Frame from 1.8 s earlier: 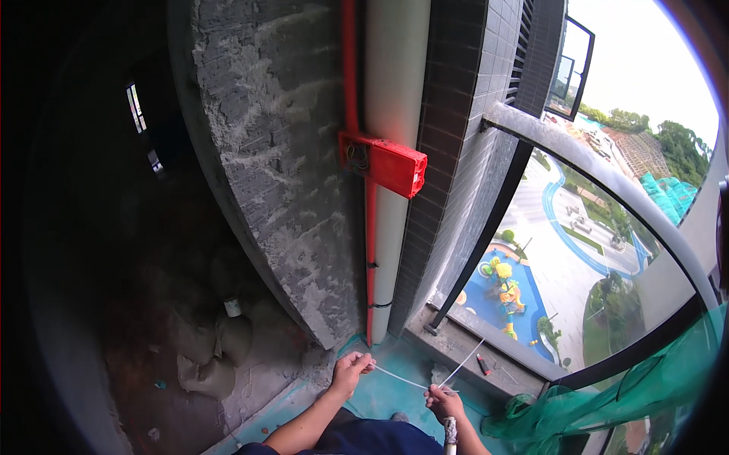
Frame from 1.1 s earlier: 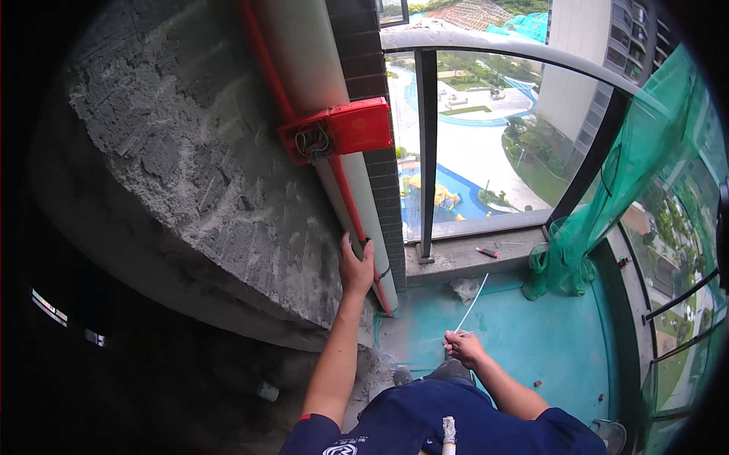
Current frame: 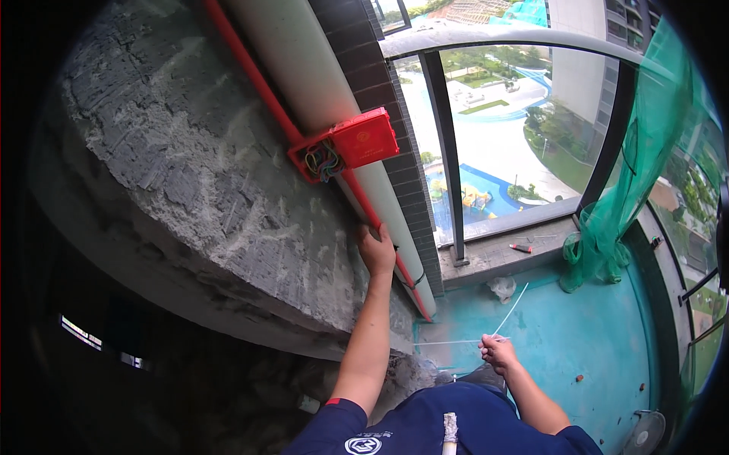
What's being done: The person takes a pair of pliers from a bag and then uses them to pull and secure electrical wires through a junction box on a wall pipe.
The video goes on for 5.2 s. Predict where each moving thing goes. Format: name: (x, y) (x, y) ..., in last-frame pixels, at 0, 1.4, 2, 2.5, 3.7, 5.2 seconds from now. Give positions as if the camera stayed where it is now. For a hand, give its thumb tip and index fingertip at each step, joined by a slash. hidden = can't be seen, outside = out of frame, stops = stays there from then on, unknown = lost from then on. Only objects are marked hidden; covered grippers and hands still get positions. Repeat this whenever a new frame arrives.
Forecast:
white cable tie: (449, 342) (450, 342) (452, 344) (452, 345) (461, 306) (430, 328)
white cable tie: (511, 309) (504, 308) (506, 312) (508, 311) (526, 269) (489, 222)
left hand: (385, 225)/(373, 223) (395, 226)/(386, 227) (387, 226)/(377, 228) (384, 225)/(373, 229) (413, 288)/(418, 282) (419, 270)/(428, 273)
right hand: (484, 335)/(485, 340) (478, 333)/(478, 339) (479, 337)/(480, 342) (478, 339)/(478, 343) (502, 308)/(498, 311) (486, 286)/(477, 291)

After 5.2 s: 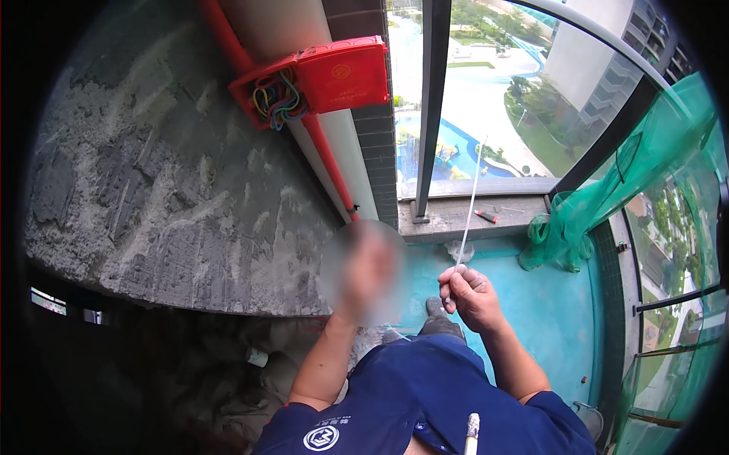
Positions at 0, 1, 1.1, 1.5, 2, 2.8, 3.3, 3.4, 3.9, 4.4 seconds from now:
white cable tie: (385, 318) hidden hidden hidden hidden (394, 265) (393, 269) (389, 267) hidden hidden
white cable tie: (472, 205) (483, 247) (484, 253) (484, 232) (491, 236) (477, 237) (477, 237) (478, 235) (400, 128) (370, 102)
left hand: (378, 248)/(389, 253) (433, 210)/(432, 194) (431, 212)/(428, 194) (418, 193)/(420, 188) (426, 199)/(430, 196) (419, 222)/(418, 209) (426, 227)/(424, 211) (423, 218)/(421, 201) (288, 177)/(281, 169) (271, 148)/(275, 138)
right hand: (455, 279)/(443, 283) (449, 172)/(440, 172) (449, 169)/(441, 171) (441, 183)/(425, 181) (443, 189)/(434, 189) (437, 202)/(437, 211) (438, 198)/(434, 204) (435, 199)/(428, 202) (440, 105)/(440, 109) (404, 92)/(400, 100)

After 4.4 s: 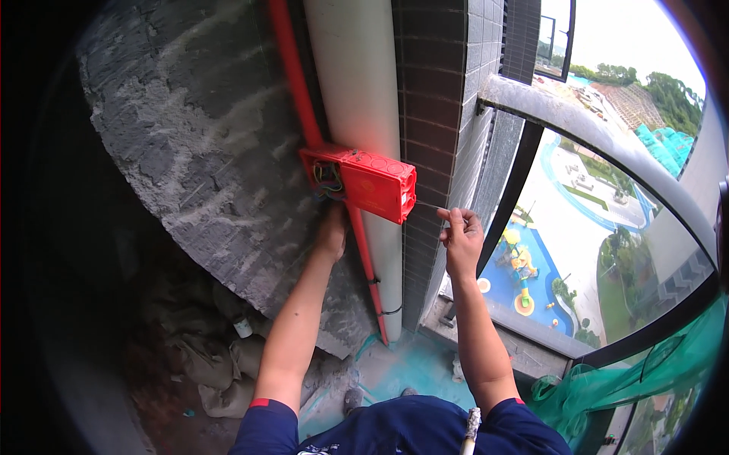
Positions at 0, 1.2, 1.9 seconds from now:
white cable tie: (426, 205) hidden (420, 247)
left hand: (335, 198)/(346, 190) (364, 229)/(361, 218) (325, 211)/(329, 204)
right hand: (458, 209)/(453, 215) (407, 222)/(407, 217) (413, 195)/(410, 200)

